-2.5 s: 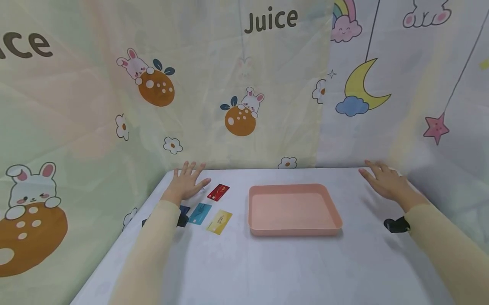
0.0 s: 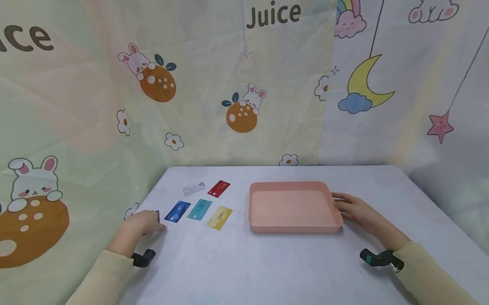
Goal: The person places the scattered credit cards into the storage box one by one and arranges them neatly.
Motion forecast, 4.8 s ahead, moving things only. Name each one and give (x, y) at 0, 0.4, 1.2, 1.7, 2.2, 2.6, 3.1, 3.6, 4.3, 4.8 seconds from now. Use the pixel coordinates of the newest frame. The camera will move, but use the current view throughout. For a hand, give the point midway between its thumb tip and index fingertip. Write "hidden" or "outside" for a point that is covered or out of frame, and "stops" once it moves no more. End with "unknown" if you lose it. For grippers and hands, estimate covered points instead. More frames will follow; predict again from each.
black VIP card: (156, 218) (155, 220) (155, 221) (162, 211) (170, 202) (181, 198) (193, 197) (203, 194) (220, 193) (228, 193)
left hand: (160, 231) (155, 228) (152, 223) unknown

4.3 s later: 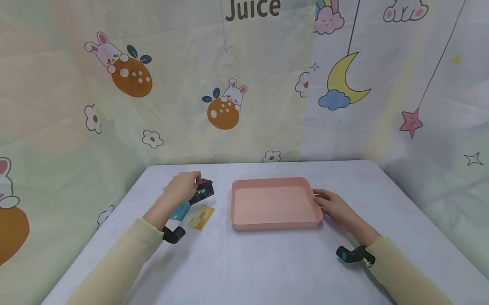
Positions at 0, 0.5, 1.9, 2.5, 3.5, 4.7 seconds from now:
black VIP card: (201, 192) (210, 192) (239, 195) (250, 195) (271, 196) (293, 206)
left hand: (198, 186) (208, 185) (236, 189) (248, 189) (269, 190) (292, 199)

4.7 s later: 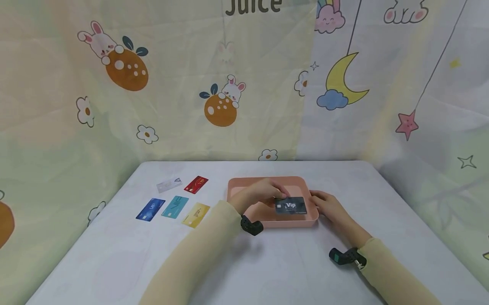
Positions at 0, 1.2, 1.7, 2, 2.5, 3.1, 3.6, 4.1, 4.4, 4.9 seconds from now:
black VIP card: (290, 205) (297, 213) (296, 214) stops
left hand: (289, 198) (297, 206) (297, 208) (297, 208) (297, 209) (297, 208) (295, 202) (286, 195) (282, 195) (272, 192)

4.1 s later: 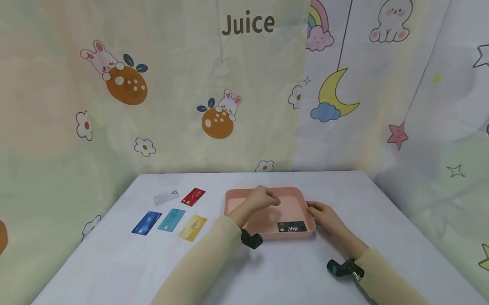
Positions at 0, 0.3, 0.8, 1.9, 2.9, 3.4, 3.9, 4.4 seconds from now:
left hand: (282, 205) (278, 204) (268, 202) (238, 193) (214, 198) (201, 202) (182, 205) (163, 209)

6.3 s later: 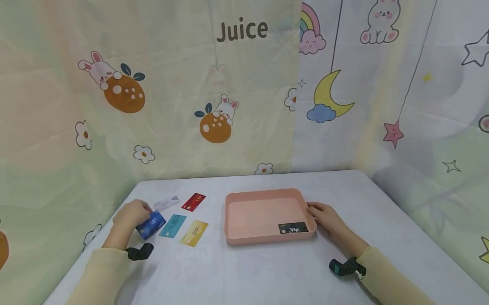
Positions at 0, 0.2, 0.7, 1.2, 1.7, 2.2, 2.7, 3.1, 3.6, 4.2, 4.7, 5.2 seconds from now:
dark blue card: (151, 225) (154, 222) (162, 221) (172, 215) (180, 212) (188, 210) (200, 209) (209, 209) (210, 207) (217, 205) (223, 205) (231, 206)
left hand: (148, 217) (152, 214) (160, 212) (171, 207) (179, 205) (188, 202) (200, 201) (210, 201) (213, 198) (220, 196) (227, 197) (234, 197)

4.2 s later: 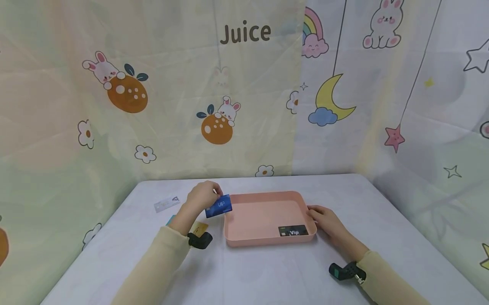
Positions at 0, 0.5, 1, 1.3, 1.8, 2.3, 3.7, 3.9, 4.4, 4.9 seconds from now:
dark blue card: (218, 206) (224, 206) (232, 207) (237, 209) (248, 211) (251, 211) (263, 215) (267, 216) (271, 213) (275, 213)
left hand: (221, 198) (227, 198) (235, 199) (239, 200) (248, 202) (251, 203) (261, 211) (262, 212) (265, 209) (269, 208)

